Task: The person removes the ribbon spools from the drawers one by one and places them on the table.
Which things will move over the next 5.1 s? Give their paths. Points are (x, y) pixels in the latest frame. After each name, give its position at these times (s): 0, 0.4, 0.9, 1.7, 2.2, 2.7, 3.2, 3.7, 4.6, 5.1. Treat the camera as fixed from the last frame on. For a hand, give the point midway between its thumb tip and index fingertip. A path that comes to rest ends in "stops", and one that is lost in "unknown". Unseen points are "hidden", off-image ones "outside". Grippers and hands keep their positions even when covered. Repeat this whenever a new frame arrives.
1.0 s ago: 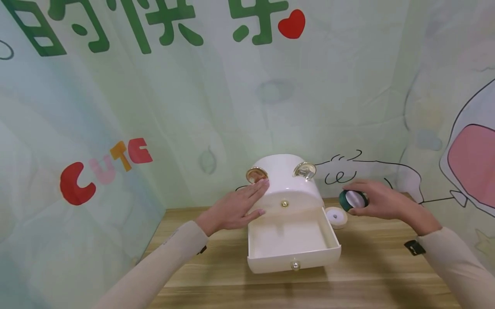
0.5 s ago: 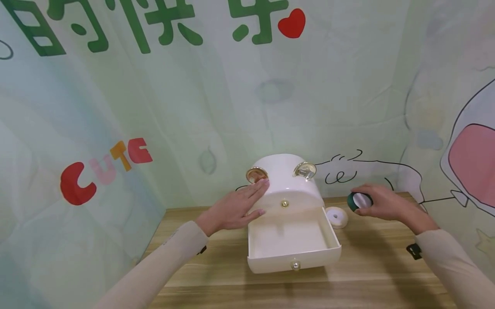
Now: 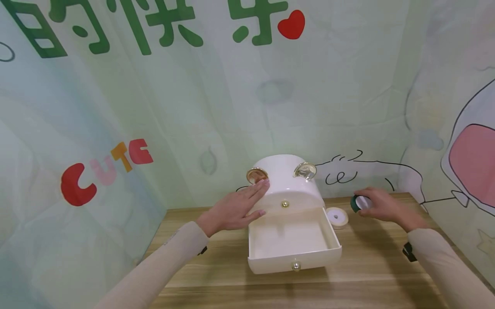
dark green ribbon spool: (361, 203) (360, 208) (358, 212) (358, 214) (357, 214) (363, 215) stops
right hand: (345, 203) (345, 208) (344, 213) (344, 214) (343, 213) (341, 206) (331, 208) (320, 219) (288, 262) (283, 270)

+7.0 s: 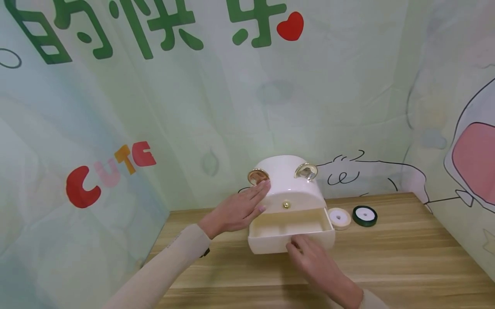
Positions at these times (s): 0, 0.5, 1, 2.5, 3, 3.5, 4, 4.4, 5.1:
white rectangular drawer with gold knob: (291, 233) (289, 226) (289, 222) stops
right hand: (280, 246) (277, 234) (277, 226) (276, 231) (278, 238) stops

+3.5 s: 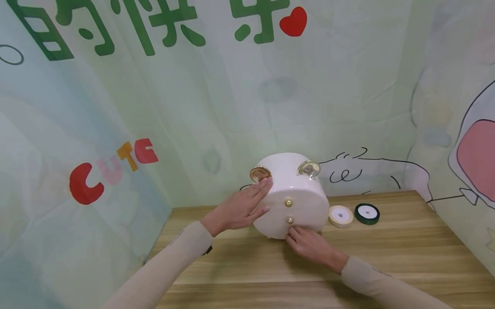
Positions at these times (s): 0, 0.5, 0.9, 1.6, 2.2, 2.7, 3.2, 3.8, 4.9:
white curved-base drawer with gold knob: (286, 232) (288, 232) (288, 232) (290, 234) (293, 240) (294, 247) (295, 249) stops
right hand: (281, 234) (280, 232) (279, 232) (280, 236) (282, 251) (282, 263) (283, 268) (284, 274) (284, 274)

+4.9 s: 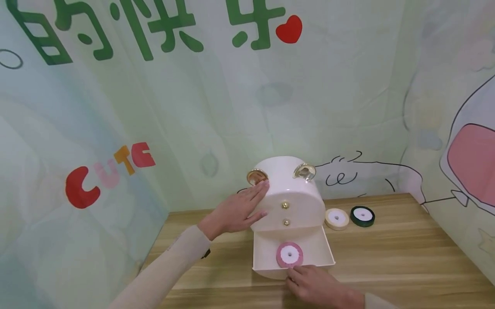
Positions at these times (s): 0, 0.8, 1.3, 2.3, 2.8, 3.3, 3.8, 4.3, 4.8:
pink ribbon spool: (289, 255) (289, 255) (283, 254) (283, 255) (285, 256) (285, 256) (284, 252) (295, 247) (313, 240)
right hand: (281, 276) (278, 255) (276, 255) (275, 258) (275, 259) (277, 261) (276, 256) (284, 252) (298, 242)

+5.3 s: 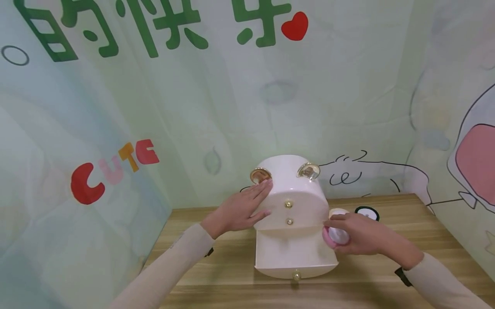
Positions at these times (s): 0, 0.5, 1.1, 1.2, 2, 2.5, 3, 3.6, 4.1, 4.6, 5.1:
pink ribbon spool: (336, 236) (347, 237) (356, 240) (357, 241) (359, 242) (358, 242) (352, 245) stops
right hand: (318, 236) (326, 236) (337, 239) (338, 239) (340, 238) (340, 241) (332, 242) (323, 237) (300, 257) (282, 281) (286, 276)

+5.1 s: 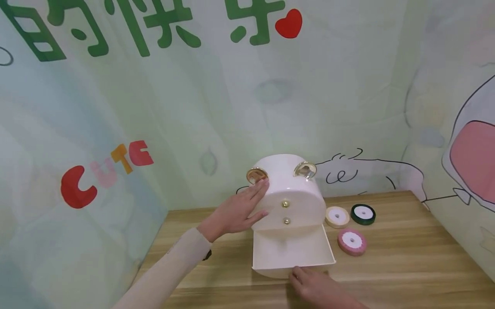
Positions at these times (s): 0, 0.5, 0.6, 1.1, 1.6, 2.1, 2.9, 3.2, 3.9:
white curved-base drawer with gold knob: (292, 253) (292, 253) (292, 253) (292, 250) (291, 244) (289, 239) (287, 235) stops
right hand: (284, 276) (283, 273) (283, 273) (284, 267) (283, 255) (282, 246) (279, 236) stops

